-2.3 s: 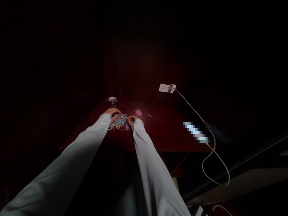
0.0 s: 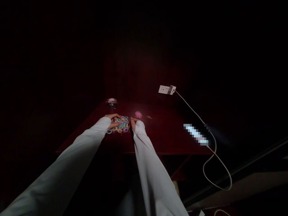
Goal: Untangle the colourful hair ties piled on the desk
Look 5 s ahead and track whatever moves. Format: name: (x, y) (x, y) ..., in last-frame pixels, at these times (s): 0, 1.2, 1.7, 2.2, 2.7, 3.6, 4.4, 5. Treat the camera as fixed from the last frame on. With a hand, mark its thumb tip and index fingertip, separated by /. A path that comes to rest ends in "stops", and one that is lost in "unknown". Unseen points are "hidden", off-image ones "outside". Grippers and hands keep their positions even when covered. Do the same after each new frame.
left hand: (120, 124)/(121, 118) (119, 116)/(120, 118) (118, 116)/(118, 117) (117, 117)/(117, 117) (120, 119)/(123, 115) (123, 130)/(126, 117) (122, 124)/(125, 120) (121, 124)/(123, 123)
right hand: (130, 117)/(127, 124) (132, 116)/(128, 122) (132, 116)/(128, 122) (132, 117)/(128, 122) (132, 120)/(132, 117) (133, 113)/(126, 116) (127, 121)/(125, 123) (127, 125)/(126, 122)

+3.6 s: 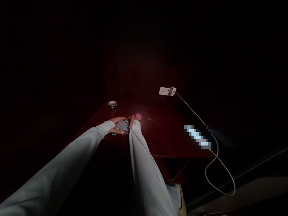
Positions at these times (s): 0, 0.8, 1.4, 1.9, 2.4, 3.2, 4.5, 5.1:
left hand: (123, 132)/(126, 119) (122, 126)/(125, 122) (121, 126)/(123, 124) (122, 121)/(122, 122) (122, 121)/(123, 122) (119, 117)/(123, 120) (123, 122)/(122, 124) (124, 126)/(124, 124)
right hand: (133, 115)/(126, 118) (127, 123)/(125, 125) (128, 127)/(126, 124) (128, 123)/(126, 122) (128, 122)/(127, 121) (127, 123)/(125, 123) stops

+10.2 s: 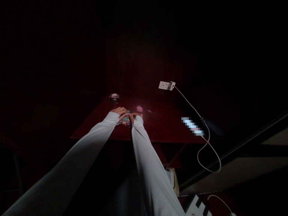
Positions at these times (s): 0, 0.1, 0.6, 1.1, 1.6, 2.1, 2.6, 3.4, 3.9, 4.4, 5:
thin purple hair tie: hidden hidden hidden hidden hidden (128, 114) (153, 110) (150, 111) stops
left hand: (126, 113)/(126, 114) (126, 113)/(126, 114) (126, 113)/(126, 115) (126, 113)/(126, 115) (126, 113)/(125, 115) (126, 114)/(125, 115) (123, 110)/(124, 112) (119, 103)/(122, 107) (117, 106)/(118, 110) (120, 101)/(122, 105) (127, 106)/(127, 110)
right hand: (129, 114)/(128, 117) (129, 115)/(128, 117) (129, 115)/(129, 117) (129, 114)/(129, 117) (128, 114)/(128, 116) (129, 114)/(128, 115) (153, 110)/(153, 112) (121, 115)/(121, 114) (128, 111)/(129, 113) (128, 114)/(128, 113) (127, 109)/(128, 112)

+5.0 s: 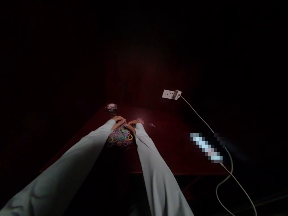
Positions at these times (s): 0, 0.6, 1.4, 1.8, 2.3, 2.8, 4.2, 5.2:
thin purple hair tie: (125, 124) (125, 124) (126, 124) (126, 124) (140, 121) (152, 124) stops
left hand: (125, 120)/(125, 124) (125, 122)/(122, 128) (125, 122)/(122, 127) (125, 122)/(123, 125) (125, 122)/(123, 125) (120, 119)/(119, 121) (124, 126)/(123, 128) (124, 126)/(123, 128)
right hand: (124, 123)/(126, 127) (124, 122)/(125, 126) (125, 123)/(127, 126) (124, 122)/(127, 126) (139, 119)/(138, 122) (153, 121)/(153, 124) (125, 130)/(124, 128) (125, 130)/(124, 128)

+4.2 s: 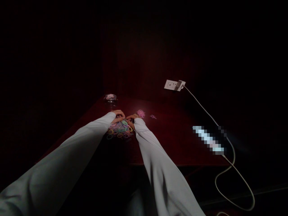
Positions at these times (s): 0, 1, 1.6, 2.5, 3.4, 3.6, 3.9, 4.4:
left hand: (124, 117)/(124, 119) (124, 118)/(123, 120) (125, 118)/(123, 120) (120, 112)/(120, 115) (122, 118)/(122, 118) (122, 118)/(123, 118) (121, 117)/(123, 118) (122, 120)/(123, 120)

